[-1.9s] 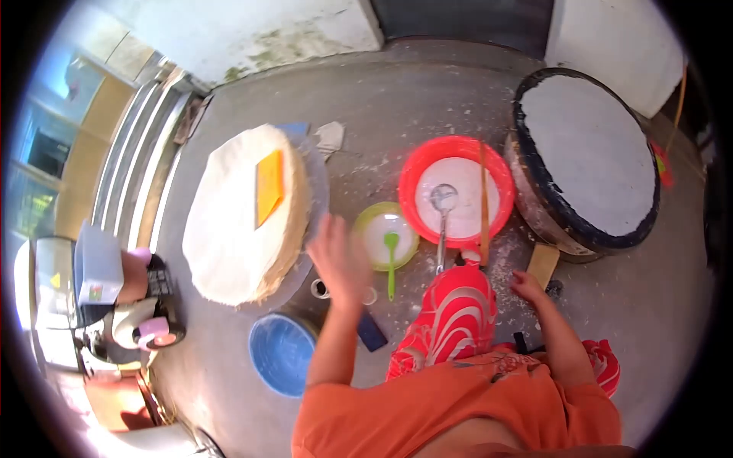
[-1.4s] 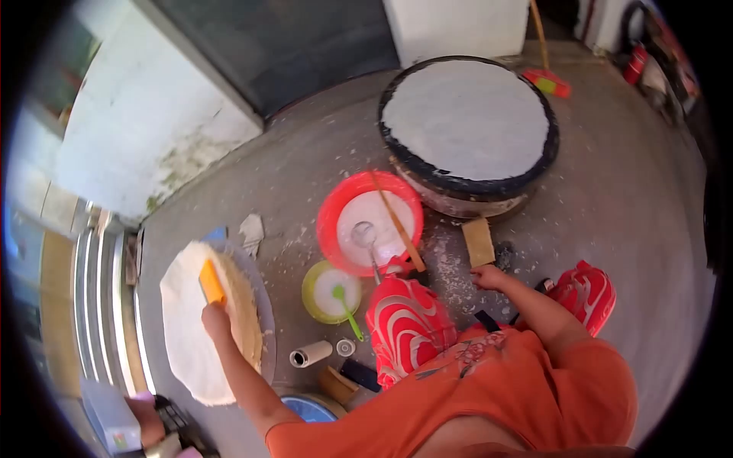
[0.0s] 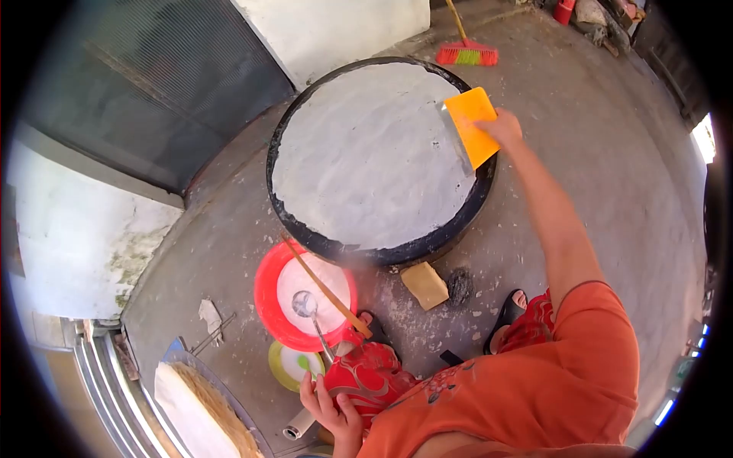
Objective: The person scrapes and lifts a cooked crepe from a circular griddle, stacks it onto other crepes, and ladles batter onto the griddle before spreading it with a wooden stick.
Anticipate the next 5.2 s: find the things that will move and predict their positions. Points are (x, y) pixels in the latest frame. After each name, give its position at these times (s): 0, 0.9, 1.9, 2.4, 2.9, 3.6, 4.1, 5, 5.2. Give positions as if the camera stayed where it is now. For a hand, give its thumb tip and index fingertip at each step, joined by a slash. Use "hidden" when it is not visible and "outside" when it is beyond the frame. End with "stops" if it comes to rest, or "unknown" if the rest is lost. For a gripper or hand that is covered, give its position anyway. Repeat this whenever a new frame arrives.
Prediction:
orange plastic scraper: (471, 126) (427, 54) (350, 282) (476, 130) (421, 285) (377, 242) (388, 238) (431, 292) (452, 280)
large thin cooked crepe: (372, 155) (372, 155) (372, 155) (372, 155) (372, 155) (372, 155) (373, 139) (369, 158) (375, 183)
left hand: (339, 394)/(320, 377) (325, 324)/(309, 311) (313, 354)/(299, 342) (338, 395)/(324, 380) (350, 405)/(335, 392) (333, 299)/(315, 279) (344, 208)/(345, 205) (345, 259)/(350, 248) (352, 292)/(328, 270)
right hand: (480, 124)/(490, 115) (436, 50)/(435, 31) (332, 282)/(334, 280) (486, 133)/(494, 122) (435, 293)/(444, 273) (414, 250)/(403, 244) (422, 249)/(412, 240) (472, 289)/(456, 278) (487, 287)/(479, 265)

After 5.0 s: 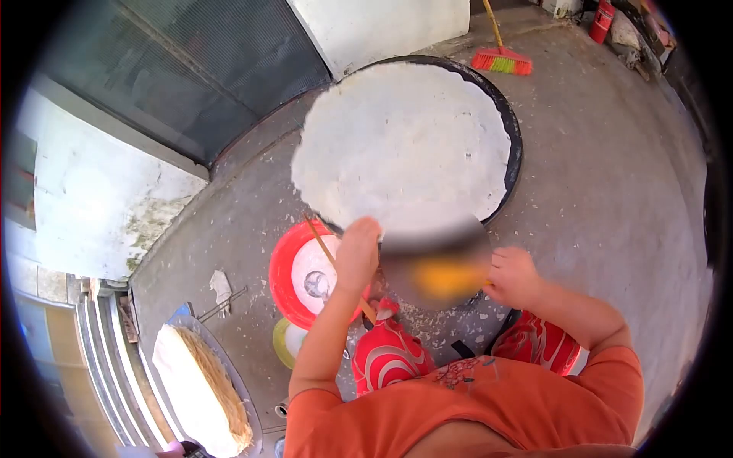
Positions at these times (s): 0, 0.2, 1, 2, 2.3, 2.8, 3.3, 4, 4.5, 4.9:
orange plastic scraper: (447, 278) (468, 269) (314, 202) (235, 412) (260, 365) (221, 356) (209, 442) (216, 442) stops
large thin cooked crepe: (401, 149) (404, 173) (211, 270) (189, 403) (198, 397) (194, 391) stops
left hand: (369, 239)/(376, 227) (370, 273)/(350, 248) (130, 357)/(126, 356) outside/(209, 457) (222, 457)/(218, 452) (233, 445)/(215, 437) outside/(219, 455) (237, 455)/(240, 451) (298, 420)/(283, 409) (319, 421)/(302, 408)
right hand: (485, 281)/(472, 268) (499, 280)/(494, 257) (249, 161)/(242, 75) (194, 409)/(183, 409) (212, 355)/(195, 345) (210, 370)/(214, 368) (230, 381)/(231, 364) (524, 273)/(520, 260) (553, 348)/(551, 347) (512, 347)/(510, 345)

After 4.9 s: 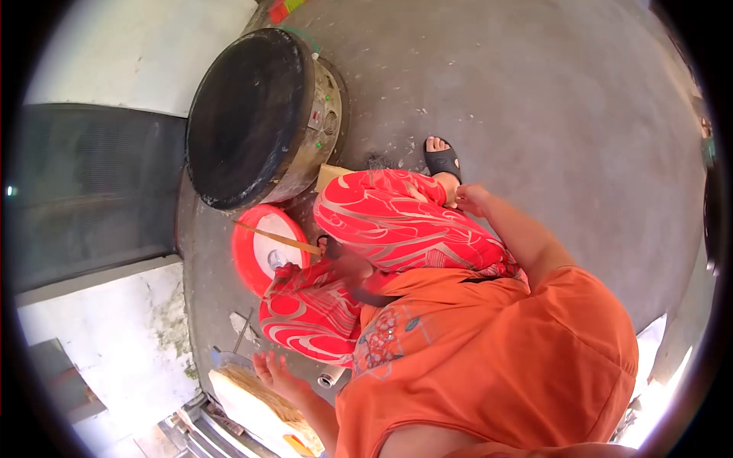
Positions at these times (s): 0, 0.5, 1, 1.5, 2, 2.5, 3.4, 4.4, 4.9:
long flat wooden stick: (278, 238) (278, 238) (278, 238) (278, 238) (238, 225) (263, 201) (265, 211) (250, 201) (245, 184)
metal ladle: (277, 262) (277, 262) (277, 262) (277, 262) (281, 279) (283, 271) (271, 270) (244, 301) (193, 303)
left hand: (269, 358)/(256, 354) (272, 356)/(260, 353) (284, 349)/(276, 346) (306, 329)/(301, 328) (282, 287)/(291, 282) (291, 292)/(293, 291) (275, 292)/(280, 293) (245, 321)/(252, 312) (199, 331)/(205, 317)
right hand: (457, 191)/(454, 191) (445, 194)/(443, 197) (273, 151)/(269, 144) (297, 261)/(299, 252) (263, 242)/(266, 241) (298, 216)/(299, 215) (293, 214)/(295, 214) (282, 215)/(284, 216) (275, 197)/(268, 190)

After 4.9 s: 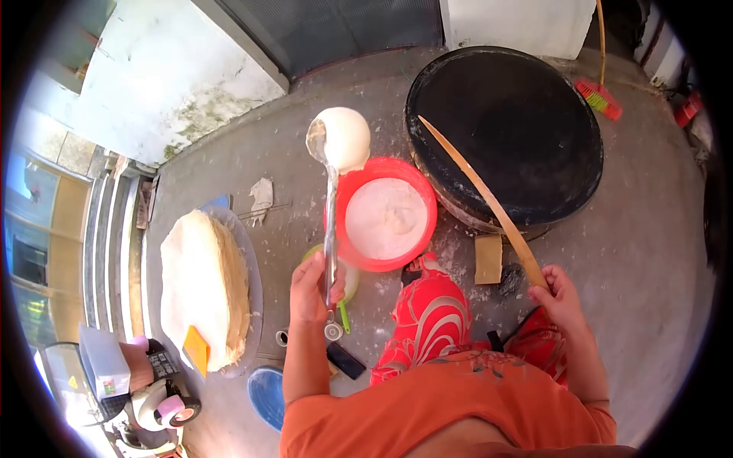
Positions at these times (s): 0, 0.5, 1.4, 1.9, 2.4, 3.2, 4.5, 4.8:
long flat wooden stick: (491, 200) (511, 157) (494, 142) (469, 114) (479, 112) (480, 104) (521, 97) (536, 98)
metal ladle: (331, 206) (418, 134) (418, 113) (402, 78) (373, 222) (380, 235) stops
left hand: (319, 254)/(339, 247) (424, 161)/(430, 155) (421, 125)/(427, 123) (406, 97)/(422, 79) (374, 238)/(383, 224) (379, 250)/(388, 239) stops
right hand: (535, 287)/(535, 273) (560, 224)/(558, 195) (544, 195)/(537, 172) (510, 149)/(503, 128) (518, 145)/(509, 124) (502, 131)/(499, 116) (531, 127)/(534, 111) (547, 132)/(550, 112)

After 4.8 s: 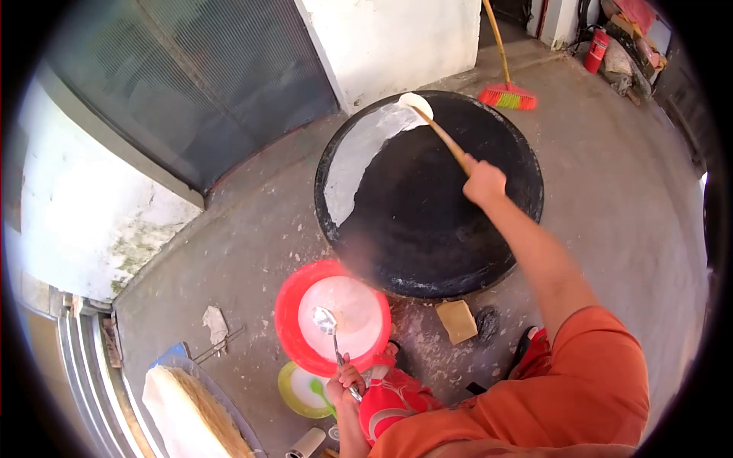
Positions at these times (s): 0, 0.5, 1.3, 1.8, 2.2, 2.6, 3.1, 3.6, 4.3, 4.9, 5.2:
long flat wooden stick: (449, 142) (417, 170) (500, 152) (505, 141) (485, 151) (472, 160) (472, 167) (433, 199) (438, 232) (347, 265) (364, 269)
metal ladle: (336, 347) (335, 347) (331, 354) (317, 372) (341, 361) (336, 366) (330, 371) (328, 376) (324, 386) (310, 400) (305, 401)
left hand: (340, 366)/(345, 356) (340, 364)/(345, 354) (335, 369)/(339, 359) (324, 393)/(329, 377) (349, 388)/(357, 370) (344, 390)/(354, 374) (336, 394)/(347, 379) (334, 398)/(344, 382) (329, 405)/(339, 392) (316, 418)/(327, 405) (311, 420)/(322, 407)
right hand: (473, 181)/(470, 155) (450, 215)/(445, 187) (522, 194)/(520, 179) (522, 159)/(514, 149) (508, 169)/(500, 162) (495, 184)/(487, 177) (503, 191)/(495, 184) (464, 214)/(455, 208) (474, 252)/(467, 243) (380, 311)/(379, 285) (373, 314)/(380, 283)

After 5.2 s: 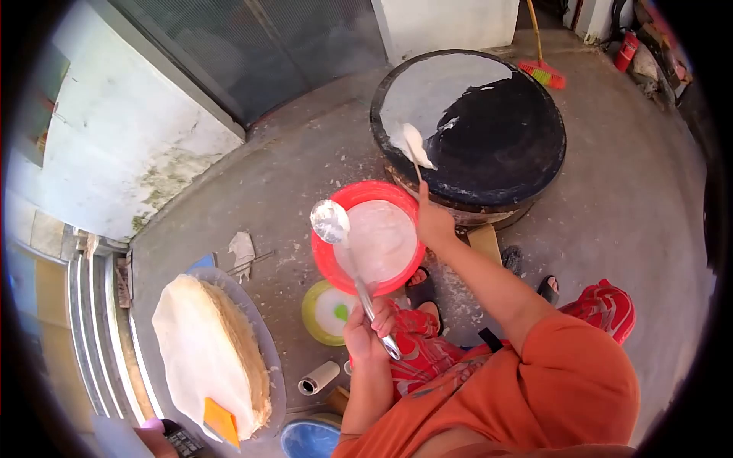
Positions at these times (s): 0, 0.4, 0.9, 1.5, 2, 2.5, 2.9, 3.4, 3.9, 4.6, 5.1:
long flat wooden stick: (417, 168) (426, 174) (448, 194) (477, 194) (496, 196) (491, 219) (533, 201) (562, 182) (572, 136) (563, 117) (557, 98)
metal ladle: (355, 277) (353, 279) (355, 282) (367, 280) (378, 275) (391, 269) (400, 262) (418, 247) (429, 226) (435, 205) (430, 198)
left hand: (357, 301)/(371, 284) (355, 303)/(369, 287) (358, 307)/(373, 289) (367, 305)/(380, 288) (379, 299)/(394, 283) (389, 293)/(405, 276) (399, 285)/(413, 269) (418, 271)/(430, 255) (429, 248)/(439, 235) (440, 230)/(447, 217) (433, 223)/(443, 211)
right hand: (420, 212)/(430, 183) (428, 216)/(436, 188) (448, 244)/(460, 212) (478, 242)/(485, 209) (502, 249)/(507, 218) (515, 252)/(508, 233) (550, 238)/(545, 217) (583, 217)/(578, 198) (593, 162)/(584, 148) (586, 141)/(577, 128) (579, 118)/(569, 103)

